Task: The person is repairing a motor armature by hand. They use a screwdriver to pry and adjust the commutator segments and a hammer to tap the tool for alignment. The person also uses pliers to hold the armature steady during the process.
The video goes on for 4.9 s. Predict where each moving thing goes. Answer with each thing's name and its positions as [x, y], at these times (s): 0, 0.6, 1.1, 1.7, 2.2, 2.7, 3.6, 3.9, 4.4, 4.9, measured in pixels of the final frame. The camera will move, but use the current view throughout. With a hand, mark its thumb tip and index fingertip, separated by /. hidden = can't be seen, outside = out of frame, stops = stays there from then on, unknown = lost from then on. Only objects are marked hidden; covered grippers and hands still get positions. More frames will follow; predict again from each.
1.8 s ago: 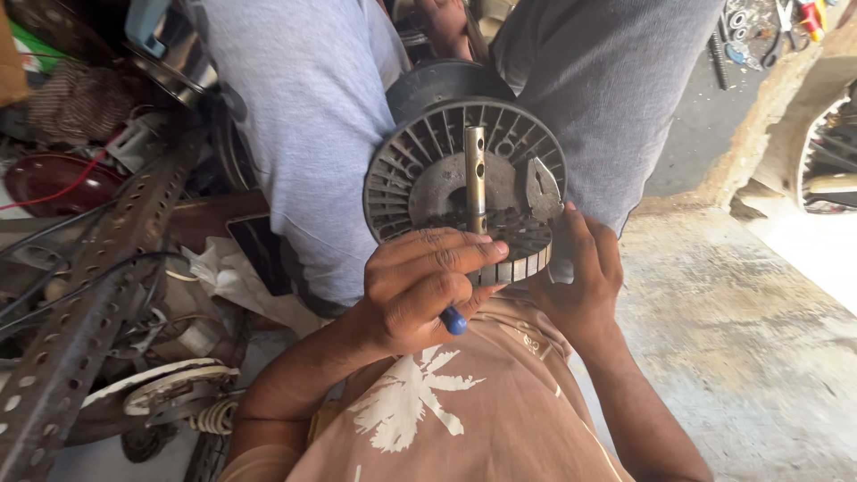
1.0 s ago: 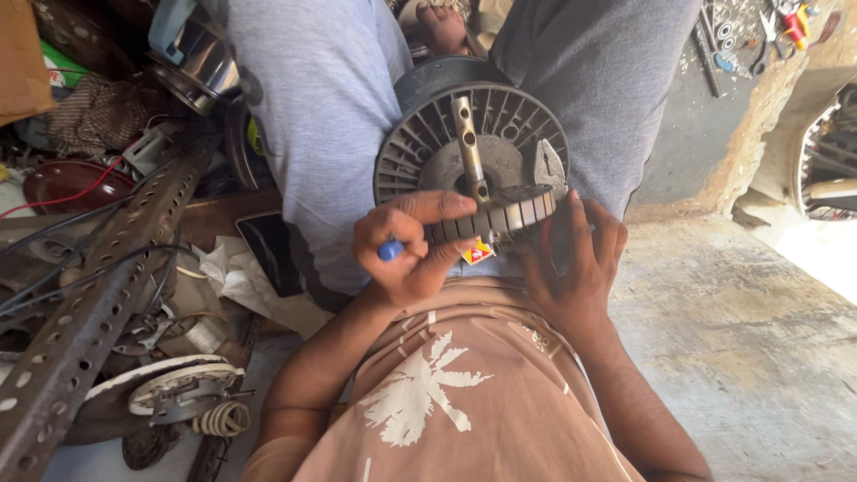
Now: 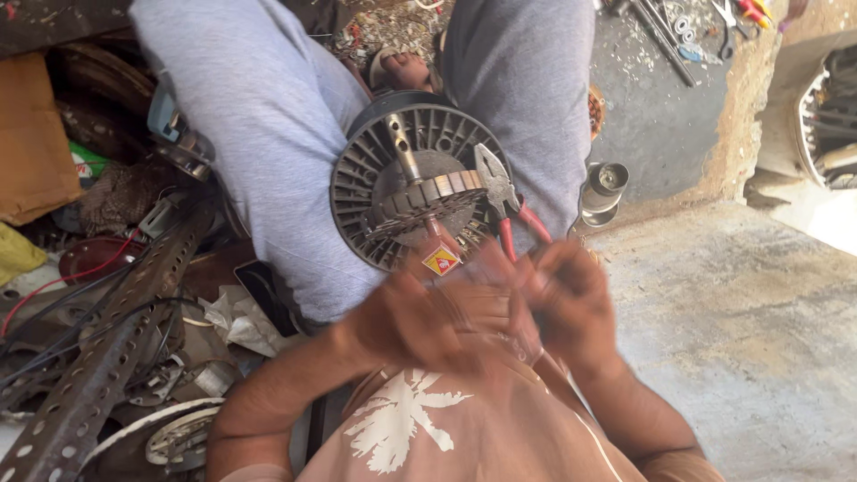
slotted metal motor armature with shaft: [426, 204] [426, 212] [425, 191] [449, 187] [432, 206] stops
blue-handled screwdriver: [426, 268] [524, 234] [517, 222] [520, 222] [520, 221] [501, 234] [488, 246] [475, 245] [464, 245] [467, 257]
left hand: [517, 366]/[556, 322] [416, 215]/[378, 200] [462, 187]/[453, 153] [475, 199]/[452, 101] [418, 211]/[374, 171] [430, 205]/[367, 140] [389, 212]/[360, 186] [395, 215]/[369, 180] [385, 204]/[339, 151] [403, 215]/[364, 170]
right hand: [529, 282]/[529, 268] [530, 236]/[525, 202] [518, 225]/[513, 194] [523, 232]/[514, 198] [519, 228]/[514, 200] [513, 255]/[508, 225] [486, 254]/[478, 226] [477, 254]/[467, 226] [469, 258]/[460, 228] [471, 262]/[467, 235]

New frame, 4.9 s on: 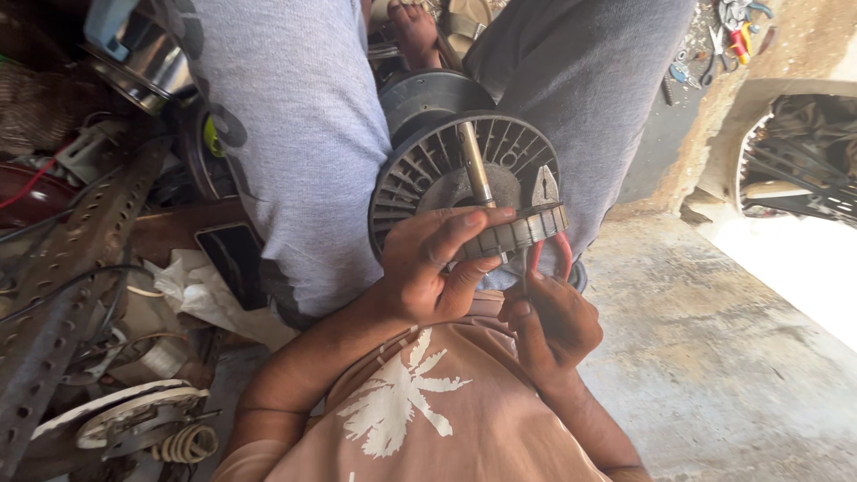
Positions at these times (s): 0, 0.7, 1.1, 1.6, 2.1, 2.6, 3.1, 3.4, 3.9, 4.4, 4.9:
slotted metal motor armature with shaft: [501, 233] [513, 222] [514, 225] [509, 228] [510, 240] [467, 233] [466, 217] [491, 272] [504, 286] [497, 272] [504, 264]
blue-handled screwdriver: [524, 292] [524, 280] [520, 282] [536, 285] [521, 301] [558, 309] [679, 277] [685, 337] [576, 388] [540, 377] [532, 379]
left hand: [495, 257]/[482, 209] [516, 247]/[508, 214] [512, 247]/[504, 221] [514, 250]/[492, 235] [507, 254]/[485, 244] [464, 241]/[462, 221] [461, 230]/[456, 203] [498, 278]/[494, 250] [524, 315]/[515, 274] [520, 305]/[500, 267] [517, 303]/[496, 260]
right hand: [526, 298]/[529, 270] [528, 306]/[534, 274] [522, 305]/[529, 273] [550, 328]/[548, 292] [517, 329]/[525, 288] [555, 330]/[561, 292] [741, 290]/[716, 272] [836, 347]/[738, 352] [714, 451]/[626, 422] [623, 463]/[576, 438] [584, 435]/[561, 428]

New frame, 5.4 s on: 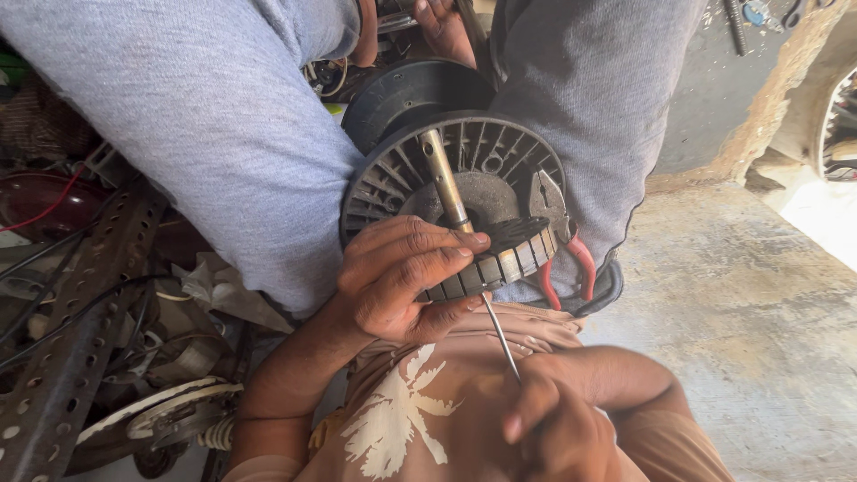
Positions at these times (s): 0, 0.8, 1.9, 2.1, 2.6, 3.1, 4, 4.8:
slotted metal motor armature with shaft: [479, 265] [494, 275] [496, 277] [495, 276] [499, 276] [498, 276] [503, 263] [469, 273]
blue-handled screwdriver: [516, 375] [515, 327] [511, 306] [507, 303] [503, 300] [501, 299] [496, 297] [506, 283]
left hand: [488, 293]/[463, 251] [495, 294]/[476, 255] [496, 300]/[476, 255] [495, 299]/[476, 254] [497, 299]/[481, 255] [498, 301]/[478, 254] [471, 294]/[442, 261] [477, 303]/[446, 273]
right hand: [545, 436]/[546, 439] [532, 350]/[520, 317] [519, 321]/[513, 296] [520, 320]/[515, 296] [512, 318]/[504, 290] [514, 320]/[507, 291] [500, 316]/[520, 300] [512, 309]/[514, 292]

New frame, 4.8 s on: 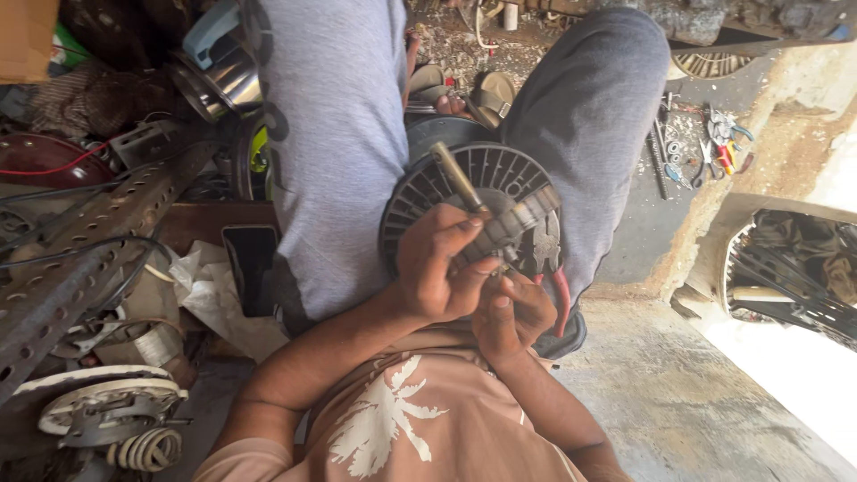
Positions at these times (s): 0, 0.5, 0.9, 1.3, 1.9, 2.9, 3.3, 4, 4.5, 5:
slotted metal motor armature with shaft: [495, 230] [498, 234] [497, 234] [496, 232] [505, 258] [488, 245] [474, 229] [482, 241] [475, 234] [470, 230]
blue-handled screwdriver: [501, 278] [498, 283] [496, 282] [492, 280] [491, 296] [493, 300] [486, 290] [489, 320] [494, 290] [490, 281]
left hand: [495, 260]/[480, 225] [490, 259]/[476, 228] [485, 260]/[472, 227] [482, 259]/[469, 226] [477, 286]/[464, 253] [470, 278]/[453, 246] [472, 261]/[456, 232] [481, 268]/[466, 229] [476, 257]/[458, 226] [472, 251]/[454, 223]
right hand: [501, 304]/[507, 285] [503, 308]/[507, 289] [504, 305]/[505, 286] [500, 302]/[502, 282] [494, 305]/[502, 296] [489, 317]/[488, 300] [489, 319]/[497, 302] [485, 344]/[494, 315] [493, 303]/[496, 288] [491, 304]/[497, 289]

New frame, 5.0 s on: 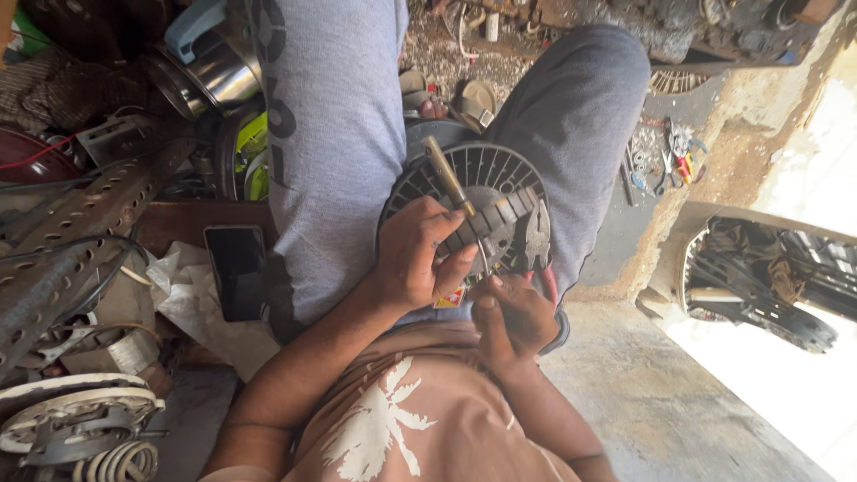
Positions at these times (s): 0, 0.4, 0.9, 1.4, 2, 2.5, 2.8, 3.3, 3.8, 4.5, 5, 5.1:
slotted metal motor armature with shaft: [477, 224] [482, 228] [478, 222] [492, 226] [423, 235] [441, 230] [504, 232] [493, 238] [503, 251] [500, 250] stops
blue-handled screwdriver: [489, 276] [511, 303] [500, 296] [589, 295] [593, 281] [729, 300] [647, 293] [682, 303] [568, 284] [576, 278] [566, 278] [566, 279]
left hand: [477, 244]/[462, 216] [482, 254]/[466, 220] [477, 247]/[465, 216] [503, 249]/[491, 215] [424, 243]/[439, 217] [432, 252]/[441, 217] [537, 238]/[511, 209] [495, 200]/[463, 206] [523, 258]/[481, 227] [519, 272]/[512, 234] [512, 278]/[510, 243] [514, 277]/[511, 242]
right hand: [490, 298]/[496, 283] [532, 315]/[523, 296] [515, 321]/[510, 314] [563, 319]/[594, 303] [585, 299]/[589, 277] [745, 329]/[679, 314] [710, 303]/[662, 299] [745, 327]/[699, 312] [731, 344]/[695, 336] [741, 327]/[703, 327] [753, 323]/[694, 330] [752, 323]/[693, 331]

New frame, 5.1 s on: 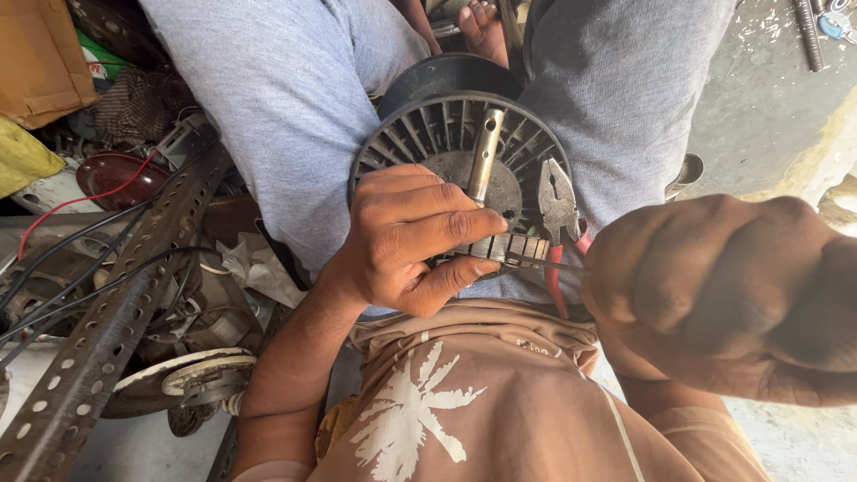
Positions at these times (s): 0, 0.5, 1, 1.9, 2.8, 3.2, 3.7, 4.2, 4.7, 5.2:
slotted metal motor armature with shaft: [475, 242] [474, 238] [469, 240] [468, 241] [473, 241] [469, 236] [465, 237] [452, 237] [472, 234] [465, 238]
blue-handled screwdriver: [572, 266] [577, 270] [559, 279] [693, 324] outside outside outside [570, 342] [745, 324] [744, 330]
left hand: [499, 270]/[498, 223] [490, 265]/[490, 219] [487, 266]/[487, 221] [502, 270]/[486, 227] [493, 264]/[487, 224] [495, 262]/[486, 223] [491, 260]/[482, 218] [492, 268]/[475, 216] stops
right hand: outside/[775, 345] outside/[792, 345] outside/[744, 362] [708, 394]/[574, 322] outside/[782, 299] outside/[738, 380] outside/[745, 312] [603, 410]/[537, 338] outside/[653, 324] outside/[667, 329]

